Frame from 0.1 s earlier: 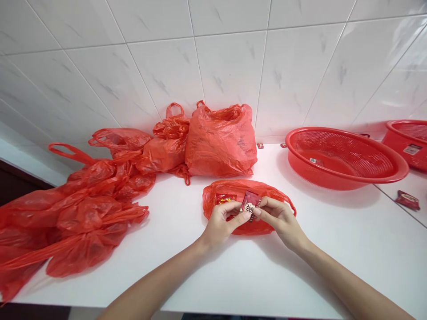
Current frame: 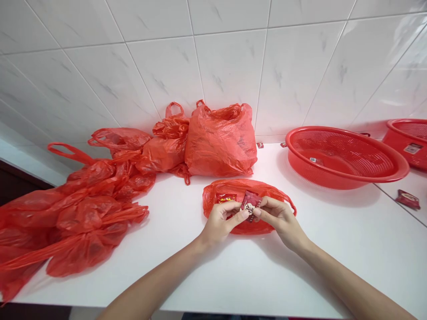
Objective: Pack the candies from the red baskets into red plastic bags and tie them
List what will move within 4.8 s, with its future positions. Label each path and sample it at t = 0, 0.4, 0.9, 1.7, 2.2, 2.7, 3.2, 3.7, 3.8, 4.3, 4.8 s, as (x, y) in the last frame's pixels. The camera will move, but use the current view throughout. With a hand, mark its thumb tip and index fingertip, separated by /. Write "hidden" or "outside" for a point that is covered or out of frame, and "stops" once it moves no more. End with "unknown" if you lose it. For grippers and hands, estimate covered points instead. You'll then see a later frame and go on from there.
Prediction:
maroon candy packet with white label: (250, 206) (250, 208) (247, 213) (249, 214) (262, 200) hidden hidden hidden hidden hidden hidden
red and white patterned candy: hidden hidden hidden hidden (244, 213) (243, 211) (245, 204) (246, 208) (246, 209) (248, 210) (246, 206)
left hand: (252, 211)/(254, 216) (251, 211)/(254, 216) (246, 205)/(246, 210) (246, 204)/(246, 215) (236, 207)/(240, 198) (237, 216)/(244, 202) (243, 208)/(244, 199) (246, 215)/(244, 200) (248, 215)/(247, 203) (241, 212)/(248, 206) (245, 210)/(247, 204)
right hand: (254, 209)/(257, 217) (254, 210)/(256, 216) (249, 218)/(251, 221) (247, 220)/(242, 219) (263, 202)/(260, 199) (253, 212)/(243, 207) (248, 212)/(247, 194) (251, 214)/(249, 205) (250, 214)/(248, 206) (252, 205)/(248, 217) (250, 211)/(249, 213)

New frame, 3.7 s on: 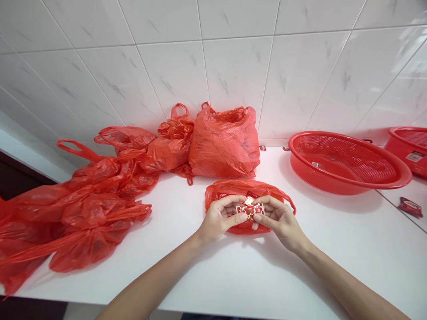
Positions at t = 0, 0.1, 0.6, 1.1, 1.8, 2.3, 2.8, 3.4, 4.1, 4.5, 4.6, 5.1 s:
left hand: (250, 216)/(248, 201) (251, 217)/(250, 205) (244, 214)/(252, 208) (248, 212)/(250, 206) (247, 209)/(247, 204) (246, 210)/(247, 201) (245, 214)/(244, 197) (245, 213)/(242, 197) (240, 207)/(242, 198) stops
right hand: (255, 215)/(252, 207) (254, 216)/(252, 208) (256, 207)/(251, 218) (254, 212)/(252, 215) (256, 209)/(254, 220) (258, 207)/(256, 219) (258, 208)/(257, 220) (256, 207)/(256, 220) (257, 214)/(250, 200) (257, 213)/(251, 200) (257, 213)/(251, 200) (260, 210)/(254, 199)

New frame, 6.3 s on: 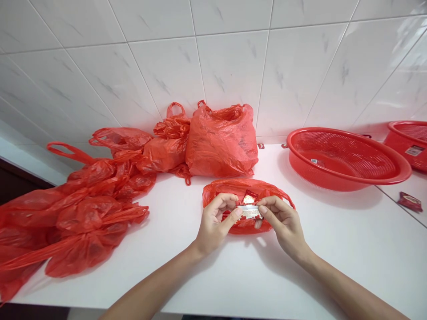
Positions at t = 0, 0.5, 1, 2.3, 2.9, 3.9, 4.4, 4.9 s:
left hand: (241, 210)/(238, 203) (241, 210)/(243, 206) (243, 217)/(243, 206) (241, 214)/(243, 205) (242, 214)/(242, 210) stops
right hand: (260, 206)/(259, 209) (262, 207)/(265, 207) (263, 209)/(263, 207) (257, 213)/(259, 211) (255, 214)/(257, 215) (253, 213)/(258, 215) (255, 213)/(261, 214) (254, 216)/(260, 219)

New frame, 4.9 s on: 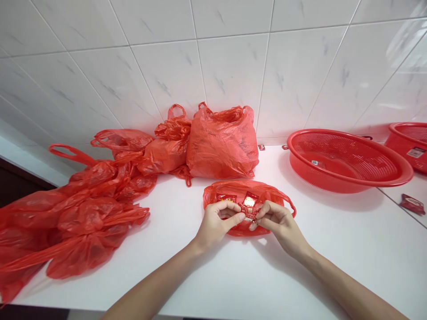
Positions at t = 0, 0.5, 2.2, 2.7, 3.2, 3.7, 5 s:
red plastic bag: (246, 207) (246, 207) (247, 210) (247, 209) (258, 191) (265, 223) (267, 204)
left hand: (246, 215)/(241, 214) (245, 215)/(239, 199) unknown
right hand: (255, 218)/(261, 221) (257, 210)/(266, 213) (279, 195)/(278, 192) (282, 206)/(277, 193) (337, 121)/(336, 102) (268, 136)/(279, 64) (305, 167)/(300, 174)

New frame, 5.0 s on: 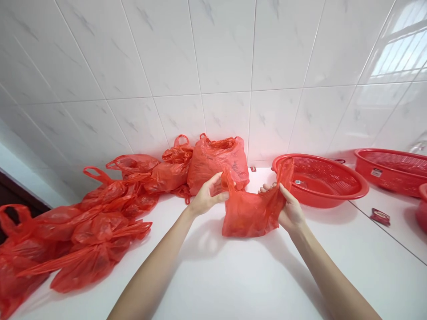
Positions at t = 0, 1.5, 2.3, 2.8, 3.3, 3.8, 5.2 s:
red plastic bag: (251, 213) (245, 221) (244, 214) (234, 205) (232, 205) (231, 214) (232, 235)
left hand: (231, 194)/(233, 173) (255, 192)/(243, 210) (237, 182)/(236, 180) (226, 181)/(226, 179) (230, 178)/(229, 169) (249, 195)/(251, 194) (230, 170)/(227, 174)
right hand: (277, 183)/(276, 189) (264, 208)/(256, 200) (264, 205)/(264, 208) (263, 206)/(264, 210) (262, 204)/(264, 204) (257, 208)/(256, 202) (235, 225)/(233, 211)

